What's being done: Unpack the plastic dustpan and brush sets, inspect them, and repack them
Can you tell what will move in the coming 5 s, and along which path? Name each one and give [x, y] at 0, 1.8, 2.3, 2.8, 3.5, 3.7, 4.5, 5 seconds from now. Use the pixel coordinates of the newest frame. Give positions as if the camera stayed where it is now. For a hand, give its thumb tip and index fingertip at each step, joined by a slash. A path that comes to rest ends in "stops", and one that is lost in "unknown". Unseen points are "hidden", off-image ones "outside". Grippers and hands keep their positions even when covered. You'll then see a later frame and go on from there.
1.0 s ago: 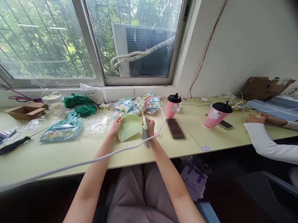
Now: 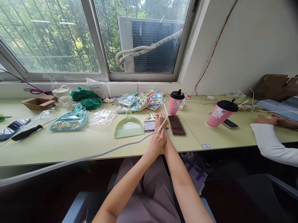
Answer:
light green plastic dustpan: [129, 127] [129, 127] [129, 127] [129, 127] [133, 122] [139, 121] [142, 121] [141, 121]
green hand brush with gray bristles: [150, 122] [150, 122] [150, 122] [150, 122] [143, 120] stops
left hand: [164, 137]/[167, 135] [165, 137]/[170, 132] [167, 136]/[168, 131] [164, 136]/[166, 137] [131, 114]/[132, 116] [134, 113]/[135, 114] [139, 116]/[139, 113] [139, 116]/[138, 116]

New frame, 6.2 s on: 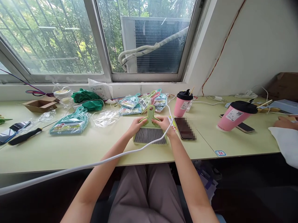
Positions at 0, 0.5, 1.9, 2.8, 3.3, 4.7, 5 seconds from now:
light green plastic dustpan: [150, 129] [149, 130] [135, 119] [134, 118] [133, 116] stops
green hand brush with gray bristles: [150, 126] [149, 127] [134, 119] [134, 118] [134, 116] stops
colorful paper label card: [173, 126] [173, 126] [173, 126] [158, 143] [159, 144] [159, 126] [146, 116]
left hand: [148, 119]/[148, 122] [147, 120]/[145, 125] [126, 115]/[127, 117] [126, 114]/[125, 115] stops
right hand: [151, 119]/[150, 120] [149, 119]/[150, 121] [159, 132]/[158, 128] [162, 144]/[159, 137] [164, 146]/[161, 141] [155, 133]/[158, 135] [144, 115]/[146, 119]

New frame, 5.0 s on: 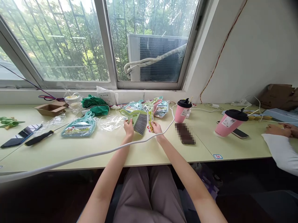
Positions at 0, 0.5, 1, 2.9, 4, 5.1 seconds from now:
light green plastic dustpan: [138, 120] [139, 117] [142, 117] hidden [143, 121] [154, 120]
green hand brush with gray bristles: [138, 121] [139, 117] [141, 117] hidden [141, 121] [153, 119]
colorful paper label card: [150, 121] [147, 119] [145, 118] hidden [146, 122] [156, 120]
clear plastic packaging bag: [112, 123] [112, 123] [112, 123] [114, 122] [122, 121] [124, 133]
left hand: [130, 118]/[130, 120] [133, 117]/[131, 119] [135, 118]/[133, 121] [124, 121]/[126, 118] [127, 117]/[124, 112] [121, 119]/[120, 118]

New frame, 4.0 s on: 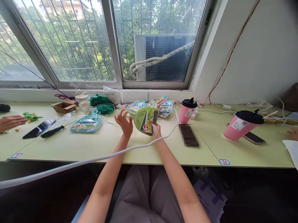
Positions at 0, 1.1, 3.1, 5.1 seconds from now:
light green plastic dustpan: [145, 120] [157, 119] [149, 124] hidden
green hand brush with gray bristles: [143, 120] [156, 118] [148, 123] hidden
colorful paper label card: [149, 121] [159, 120] [154, 123] hidden
clear plastic packaging bag: [124, 119] [126, 131] [130, 127] [126, 128]
left hand: [129, 115]/[127, 111] [123, 117]/[123, 116] [136, 122]/[136, 120] [133, 124]/[134, 124]
right hand: [149, 121]/[150, 121] [161, 120]/[160, 121] [154, 122]/[154, 122] unknown

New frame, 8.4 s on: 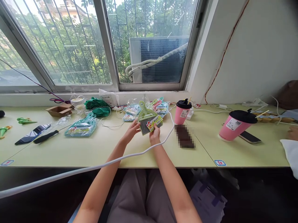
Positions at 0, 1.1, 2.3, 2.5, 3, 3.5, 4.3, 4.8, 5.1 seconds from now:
light green plastic dustpan: [149, 120] [141, 124] [140, 123] [140, 123] [140, 123] [142, 123] [147, 127] [143, 129] [143, 129]
green hand brush with gray bristles: [148, 118] [140, 123] [139, 122] [139, 121] [139, 122] [141, 122] hidden hidden hidden
colorful paper label card: [155, 123] [149, 123] [147, 124] [145, 126] [145, 127] [145, 126] [148, 129] [145, 132] [145, 133]
clear plastic packaging bag: [145, 115] [137, 118] [136, 118] [134, 118] [134, 120] [137, 120] [143, 123] [140, 125] [140, 125]
left hand: [141, 123]/[141, 116] [126, 105]/[135, 103] [123, 107]/[133, 105] [119, 107]/[130, 106] [123, 112]/[130, 108] [131, 114]/[128, 108] [147, 120]/[150, 120] [149, 115]/[151, 116] [155, 118]/[155, 117]
right hand: [154, 123]/[155, 121] [149, 122]/[149, 120] [147, 123]/[149, 119] [147, 126]/[150, 119] [147, 125]/[150, 119] [147, 126]/[151, 120] stops

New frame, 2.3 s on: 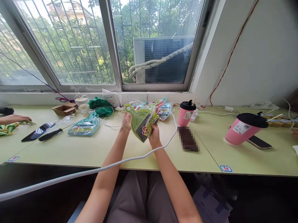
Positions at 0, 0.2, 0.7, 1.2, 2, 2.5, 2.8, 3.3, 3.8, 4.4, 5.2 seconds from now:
light green plastic dustpan: [142, 124] [142, 123] [143, 124] [144, 124] [149, 128] [145, 130] [145, 130] [149, 121] [147, 122] stops
green hand brush with gray bristles: [141, 123] [141, 122] [142, 123] [143, 123] hidden hidden hidden [148, 119] [146, 120] stops
colorful paper label card: [149, 125] [147, 126] [147, 128] [147, 126] [150, 130] [147, 133] [147, 134] [151, 122] [149, 123] [149, 129] [148, 124]
clear plastic packaging bag: [138, 119] [136, 119] [136, 121] [140, 121] [145, 124] [142, 125] [142, 126] [149, 121] [147, 122] stops
left hand: [125, 108]/[136, 106] [122, 107]/[132, 106] [125, 112]/[133, 109] [133, 115]/[130, 109] [150, 121]/[152, 121] [151, 116]/[153, 117] [158, 119]/[158, 118] [140, 115]/[142, 113] [139, 117]/[140, 113] [143, 124]/[141, 113] [140, 119]/[139, 112]

